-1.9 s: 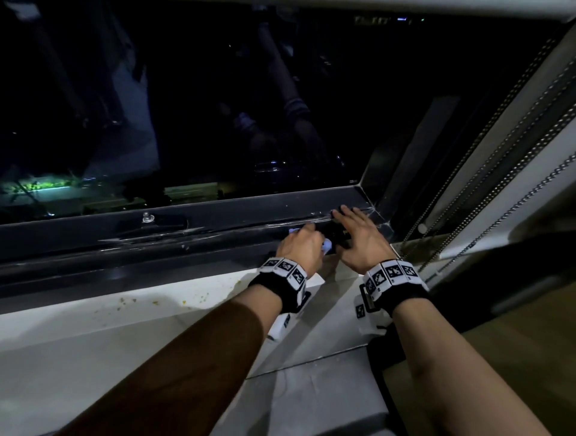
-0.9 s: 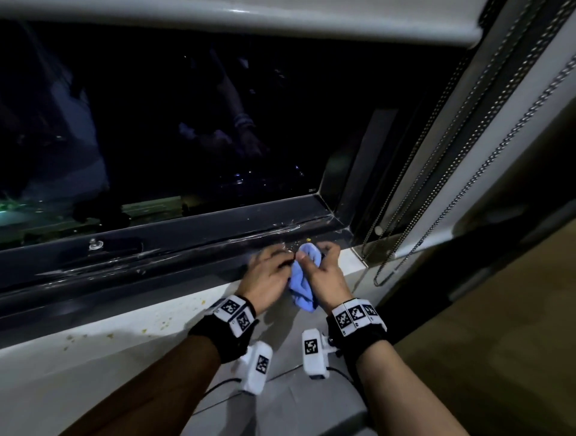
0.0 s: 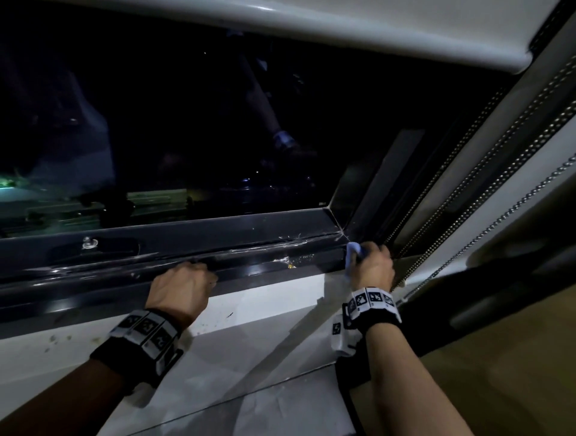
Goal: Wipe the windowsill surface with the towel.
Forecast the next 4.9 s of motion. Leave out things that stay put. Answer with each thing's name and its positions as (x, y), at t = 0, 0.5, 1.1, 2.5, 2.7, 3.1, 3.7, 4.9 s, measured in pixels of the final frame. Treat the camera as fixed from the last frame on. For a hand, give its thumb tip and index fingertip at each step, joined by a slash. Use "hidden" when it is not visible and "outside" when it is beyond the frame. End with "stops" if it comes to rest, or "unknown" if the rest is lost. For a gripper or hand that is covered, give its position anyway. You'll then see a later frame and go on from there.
blue towel: (353, 253) (351, 251) (334, 254) (282, 264) (262, 274) (238, 270) (217, 305) (333, 264)
left hand: (209, 281)/(212, 284) (209, 284)/(207, 290) (226, 279)/(232, 278) (187, 285)/(189, 289) (188, 287)/(193, 287) (189, 287)/(194, 285) (189, 289)/(192, 290) (252, 273)/(254, 269)
right hand: (354, 251)/(361, 253) (340, 256)/(343, 251) (337, 262)/(333, 256) (260, 281)/(269, 273) (268, 283)/(260, 271) (234, 274)/(235, 268) (213, 302)/(209, 296) (330, 261)/(328, 253)

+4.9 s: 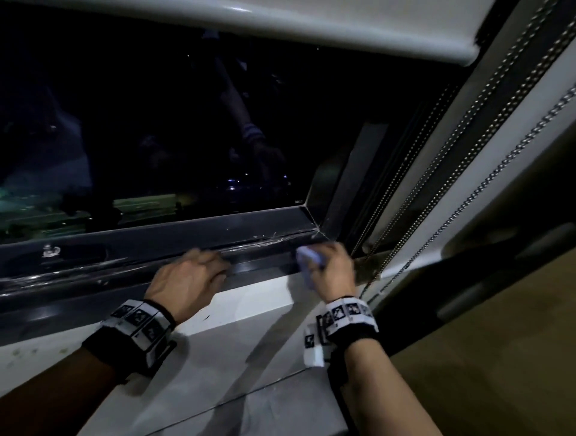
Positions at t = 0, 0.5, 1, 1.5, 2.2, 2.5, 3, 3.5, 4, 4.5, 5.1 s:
blue towel: (309, 261) (312, 257) (259, 209) (245, 221) (227, 246) (246, 212) (274, 231) (232, 247) (315, 250) (303, 249) (265, 257)
left hand: (224, 274)/(227, 270) (186, 259)/(183, 256) (173, 257)/(173, 257) (173, 256)/(172, 259) (172, 256)/(171, 258) (172, 256)/(171, 258) (173, 255)/(170, 260) (173, 256)/(172, 258) (186, 257)/(190, 254) (185, 256)/(191, 253) (97, 310)/(100, 297)
right hand: (305, 258)/(304, 250) (313, 256)/(315, 247) (260, 213)/(260, 205) (241, 214)/(244, 205) (227, 253)/(219, 241) (239, 214)/(245, 207) (274, 234)/(271, 227) (234, 262)/(225, 251) (313, 258)/(321, 252) (301, 259)/(302, 254) (262, 267)/(264, 265)

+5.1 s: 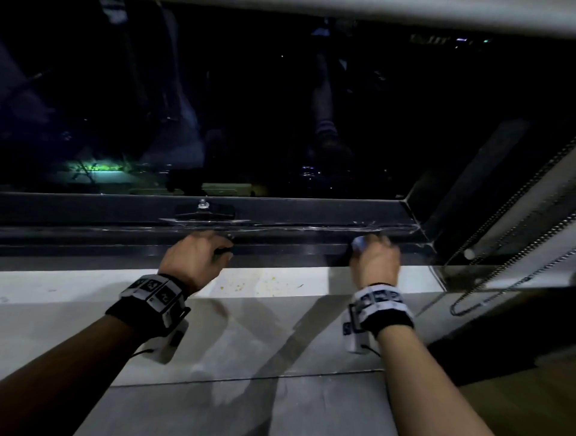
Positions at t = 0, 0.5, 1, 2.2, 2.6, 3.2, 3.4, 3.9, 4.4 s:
blue towel: (360, 243) (288, 251) (154, 251) (34, 257) outside (21, 279) outside (114, 282) (103, 272)
left hand: (228, 255)/(229, 247) (173, 254)/(178, 245) (113, 262)/(129, 250) outside/(9, 250) outside (33, 294)/(46, 284) outside/(2, 277) (115, 300)/(124, 283) (121, 280)/(124, 274)
right hand: (356, 252)/(358, 250) (279, 251)/(283, 248) (154, 261)/(152, 252) (27, 257)/(37, 250) outside (145, 264)/(155, 253) (176, 262)/(173, 252) (187, 286)/(192, 258) (244, 273)/(257, 251)

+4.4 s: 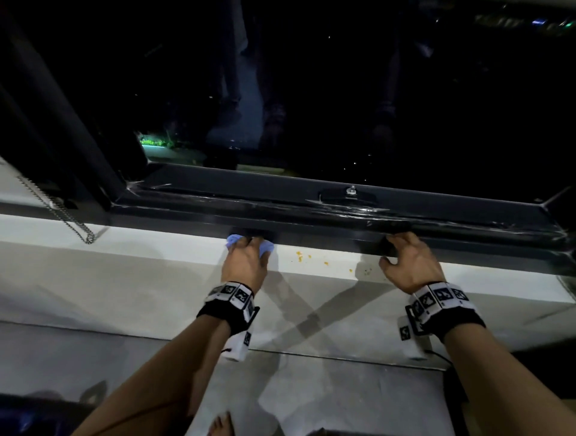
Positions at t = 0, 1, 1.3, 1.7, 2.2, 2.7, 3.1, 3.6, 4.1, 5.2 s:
blue towel: (250, 243) (322, 255) (373, 282) (394, 268) (399, 262) (422, 268) (445, 280) (560, 283) (428, 275) (361, 290)
left hand: (268, 252)/(264, 246) (324, 258)/(331, 259) (376, 278)/(377, 267) (396, 283)/(402, 272) (406, 272)/(408, 265) (423, 265)/(422, 260) (446, 284)/(446, 263) (400, 266)/(407, 258) (362, 275)/(356, 262) (330, 273)/(335, 258)
right hand: (383, 260)/(390, 240) (426, 262)/(429, 240) (429, 272)/(431, 242) (439, 276)/(433, 244) (452, 274)/(450, 245) (481, 277)/(478, 248) (465, 279)/(455, 268) (558, 281)/(575, 279) (441, 291)/(425, 275) (378, 300)/(366, 285)

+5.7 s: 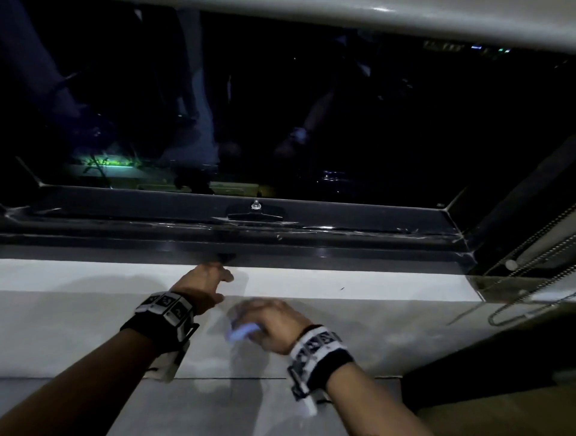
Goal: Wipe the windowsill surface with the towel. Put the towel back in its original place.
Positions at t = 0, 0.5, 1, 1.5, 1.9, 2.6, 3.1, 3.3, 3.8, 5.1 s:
blue towel: (242, 330) (276, 325) (373, 254) (449, 257) (447, 256) (299, 274) (219, 274) (140, 293) (94, 291) (129, 327)
left hand: (223, 294)/(232, 275) (277, 249)/(282, 237) (286, 257)/(287, 253) (288, 249)/(290, 251) (289, 251)/(290, 253) (190, 286)/(187, 274) (125, 302)/(140, 274) (108, 302)/(125, 281) (85, 289)/(93, 265) (135, 297)/(150, 307)
right hand: (253, 327)/(237, 324) (282, 315)/(270, 307) (378, 267)/(373, 255) (444, 268)/(444, 256) (451, 258)/(449, 249) (310, 279)/(308, 271) (222, 282)/(218, 271) (144, 289)/(134, 281) (93, 295)/(102, 277) (128, 359)/(133, 333)

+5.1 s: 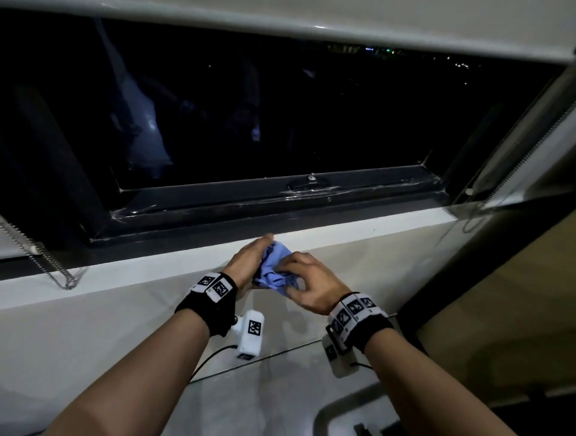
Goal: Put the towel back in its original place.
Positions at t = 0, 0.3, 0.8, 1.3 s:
blue towel: (275, 268) (330, 266) (467, 328) outside
left hand: (277, 244)/(278, 254) (313, 252)/(322, 251) (456, 330)/(455, 318) outside
right hand: (288, 285)/(277, 272) (340, 260)/(350, 240) (485, 325)/(495, 309) outside

